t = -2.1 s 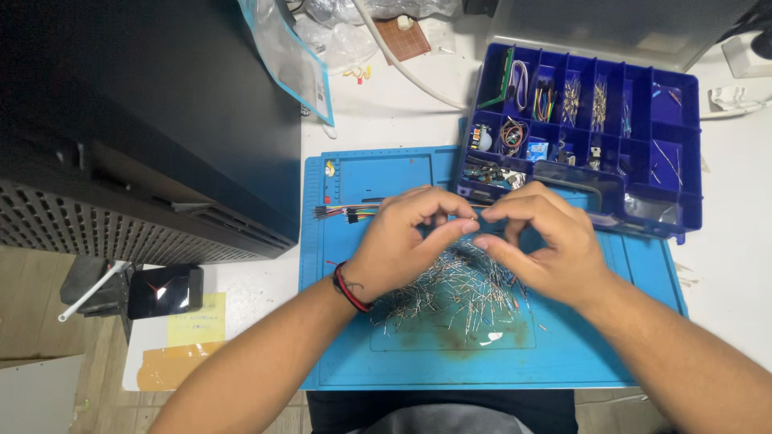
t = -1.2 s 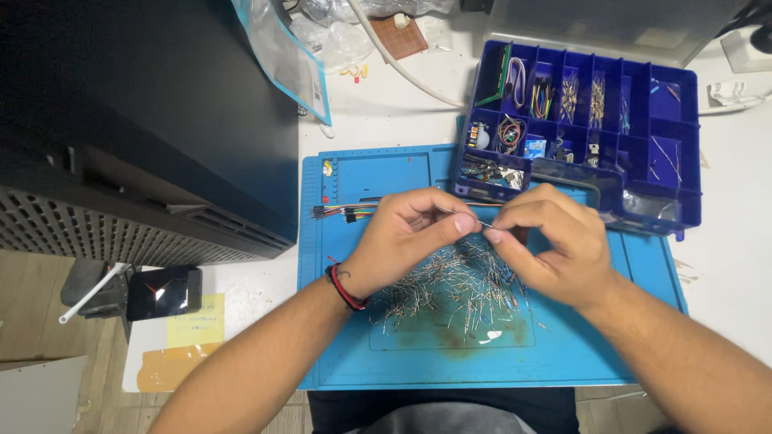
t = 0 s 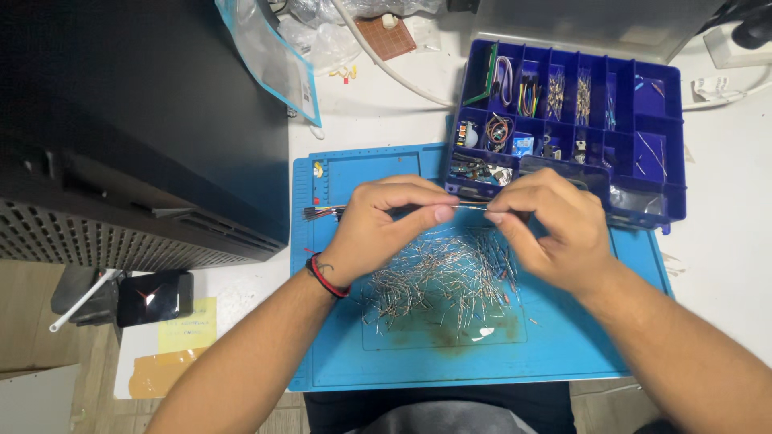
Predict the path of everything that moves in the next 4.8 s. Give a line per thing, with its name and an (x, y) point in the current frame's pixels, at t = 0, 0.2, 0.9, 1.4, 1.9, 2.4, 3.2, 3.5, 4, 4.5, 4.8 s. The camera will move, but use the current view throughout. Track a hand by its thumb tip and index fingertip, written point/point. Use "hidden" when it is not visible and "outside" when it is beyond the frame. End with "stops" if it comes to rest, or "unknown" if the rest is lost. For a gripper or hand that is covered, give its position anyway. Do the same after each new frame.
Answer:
small resistor with wire leads: (472, 207) (507, 165) hidden hidden hidden hidden hidden hidden hidden hidden hidden
small resistor with wire leads: hidden hidden hidden hidden (429, 236) (463, 219) (461, 214) (464, 215) (464, 218) (468, 223) (469, 225)
left hand: (449, 211)/(457, 201) (432, 189)/(437, 184) (397, 162)/(408, 164) (376, 145)/(397, 168) (416, 168)/(423, 187) (458, 226)/(461, 198) (462, 235)/(465, 210) (457, 220)/(461, 206) (456, 216)/(461, 208) (459, 222)/(467, 216) (463, 226)/(471, 217)
right hand: (488, 204)/(489, 210) (525, 164)/(535, 167) (534, 147)/(527, 133) (415, 288)/(409, 246) (439, 238)/(429, 233) (469, 217)/(468, 205) (472, 210)/(471, 209) (472, 213)/(472, 208) (472, 222)/(474, 218) stops

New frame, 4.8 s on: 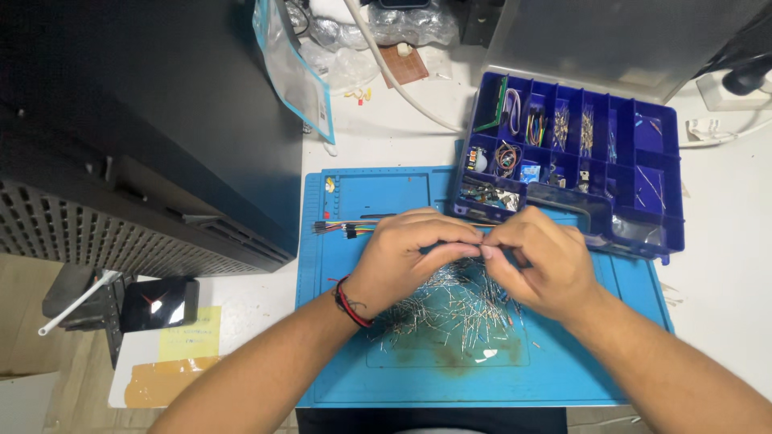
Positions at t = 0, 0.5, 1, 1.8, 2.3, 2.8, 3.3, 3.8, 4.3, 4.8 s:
small resistor with wire leads: (481, 246) (479, 245) (477, 248) (480, 248) (478, 238) (473, 244) (481, 237) (539, 173) hidden hidden
left hand: (476, 247)/(485, 238) (474, 249)/(476, 237) (474, 254)/(467, 248) (474, 252)/(478, 248) (470, 242)/(474, 237) (467, 246)/(469, 243) (468, 241)/(473, 234) (440, 202)/(444, 196) (445, 210)/(447, 208) (443, 240)/(467, 228)
right hand: (483, 245)/(485, 242) (484, 245)/(485, 242) (480, 249)/(478, 244) (484, 246)/(481, 245) (485, 239)/(486, 236) (483, 241)/(484, 243) (496, 234)/(495, 237) (555, 169)/(571, 178) (598, 140)/(612, 128) (585, 150)/(585, 150)

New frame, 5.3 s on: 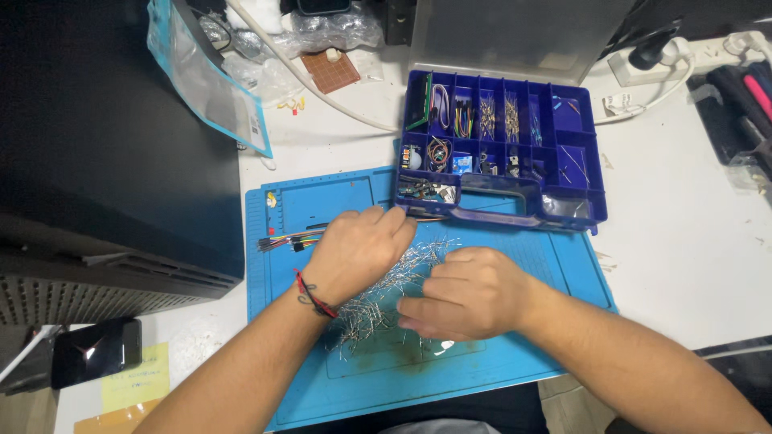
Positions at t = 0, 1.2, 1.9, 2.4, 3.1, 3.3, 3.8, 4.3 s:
left hand: (403, 231)/(404, 227) (402, 233)/(407, 232) (408, 242)/(417, 241) (408, 240)/(413, 238) (408, 244)/(413, 243) (408, 243)/(412, 242) (399, 232)/(403, 228) (407, 237)/(409, 232)
right hand: (403, 320)/(398, 305) (418, 239)/(416, 238) (423, 239)/(425, 244) (423, 237)/(425, 238) (416, 248)/(419, 249) (417, 247)/(419, 247) (433, 240)/(437, 241) (420, 240)/(426, 242)

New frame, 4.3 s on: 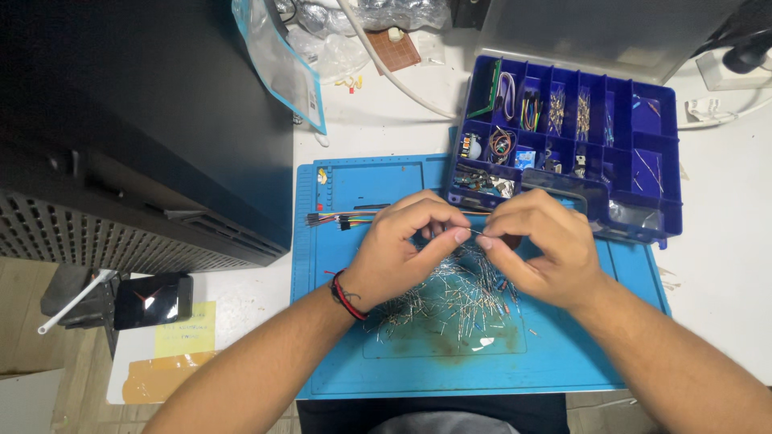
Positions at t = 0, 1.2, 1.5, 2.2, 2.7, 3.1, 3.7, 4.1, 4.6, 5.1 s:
small resistor with wire leads: (474, 233) (463, 233) (472, 236) (475, 242) (474, 229) (475, 238) (475, 234) (468, 221) stops
right hand: (478, 233)/(484, 236) (465, 241)/(470, 243) (480, 237)/(482, 224) (483, 233)/(485, 235) (492, 228)/(493, 219) (479, 233)/(474, 234) (486, 229)/(480, 233) (492, 221)/(492, 204) (468, 242)/(467, 198) (458, 248)/(467, 194)

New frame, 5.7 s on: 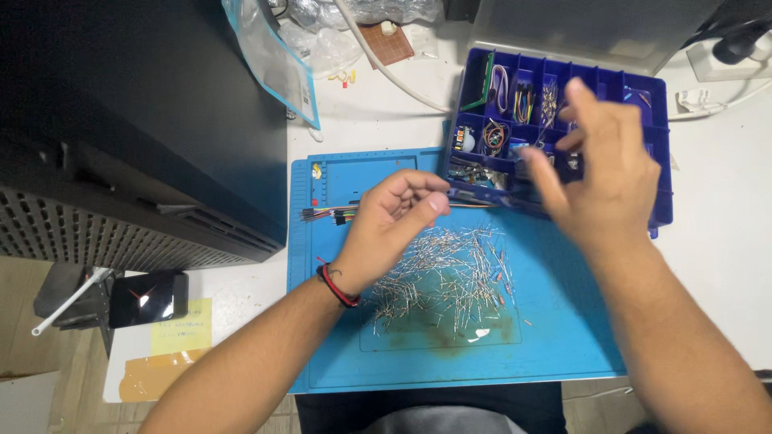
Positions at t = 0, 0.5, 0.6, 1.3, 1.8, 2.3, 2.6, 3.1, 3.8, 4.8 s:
small resistor with wire leads: hidden hidden hidden hidden (442, 224) (457, 209) (461, 209) (462, 222) (466, 214) (458, 227)
left hand: (441, 202)/(447, 189) (425, 189)/(432, 174) (416, 179)/(421, 167) (349, 147)/(367, 161) (430, 199)/(416, 169) (440, 220)/(446, 216) (449, 213)/(456, 203) (454, 226)/(458, 220) (445, 216)/(449, 213) (449, 226)/(452, 218)
right hand: (527, 143)/(573, 89) (574, 105)/(652, 23) (584, 112)/(629, 118) (423, 261)/(431, 253) (454, 225)/(450, 224) (470, 208)/(466, 211) (476, 208)/(479, 198) (462, 223)/(471, 218) (484, 213)/(485, 214) (462, 226)/(463, 225)

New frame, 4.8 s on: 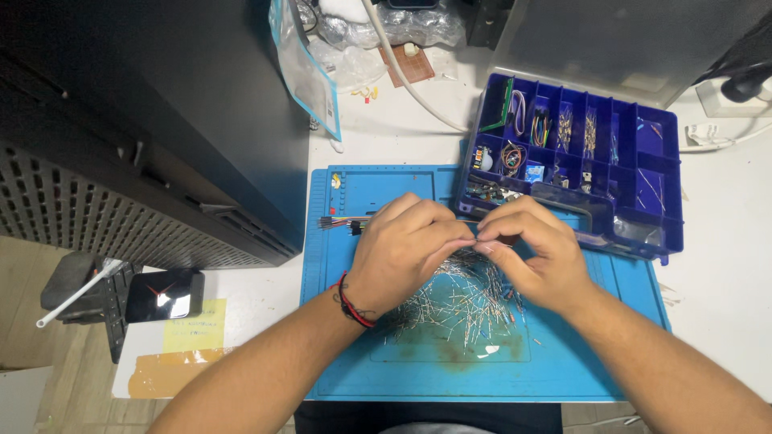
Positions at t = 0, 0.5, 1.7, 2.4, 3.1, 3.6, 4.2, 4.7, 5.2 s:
small resistor with wire leads: (475, 241) (502, 199) hidden hidden hidden hidden hidden hidden hidden
small resistor with wire leads: hidden (471, 222) (482, 242) (485, 240) (485, 243) (483, 245) (487, 245) (486, 247) (485, 240)
left hand: (467, 239)/(470, 232) (460, 221)/(459, 217) (479, 248)/(487, 240) (477, 248)/(485, 236) (477, 250)/(484, 244) (474, 247)/(478, 243) (482, 250)/(486, 243) (483, 253)/(489, 243) (476, 247)/(486, 238)
right hand: (479, 240)/(480, 239) (515, 198)/(512, 199) (487, 240)/(482, 234) (489, 240)/(490, 234) (492, 240)/(489, 240) (488, 243)/(485, 240) (496, 240)/(492, 236) (492, 241)/(486, 240) (494, 235)/(492, 235)

